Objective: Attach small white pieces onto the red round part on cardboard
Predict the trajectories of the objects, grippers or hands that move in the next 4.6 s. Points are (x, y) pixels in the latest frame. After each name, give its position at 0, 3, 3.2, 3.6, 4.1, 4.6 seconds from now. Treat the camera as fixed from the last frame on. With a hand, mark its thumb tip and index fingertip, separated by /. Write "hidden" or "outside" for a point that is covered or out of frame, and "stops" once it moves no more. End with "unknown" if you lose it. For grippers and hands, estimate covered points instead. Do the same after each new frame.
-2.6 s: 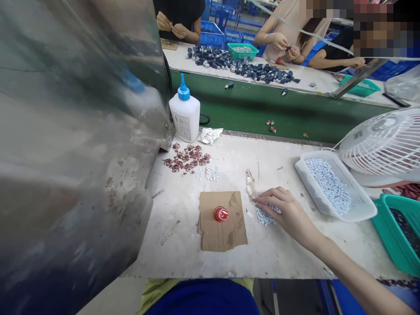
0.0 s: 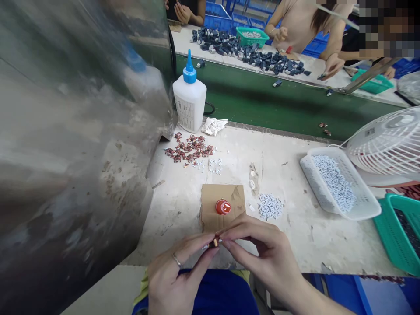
small dark red plastic part: (215, 242) (312, 125) stops
small dark red plastic part: hidden hidden (188, 259) (203, 248) (193, 238) (197, 244)
right hand: (224, 240)/(219, 244) (260, 199)/(257, 197) (255, 203)/(253, 202) (254, 200)/(249, 203) (238, 209)/(231, 211) (237, 208)/(230, 210)

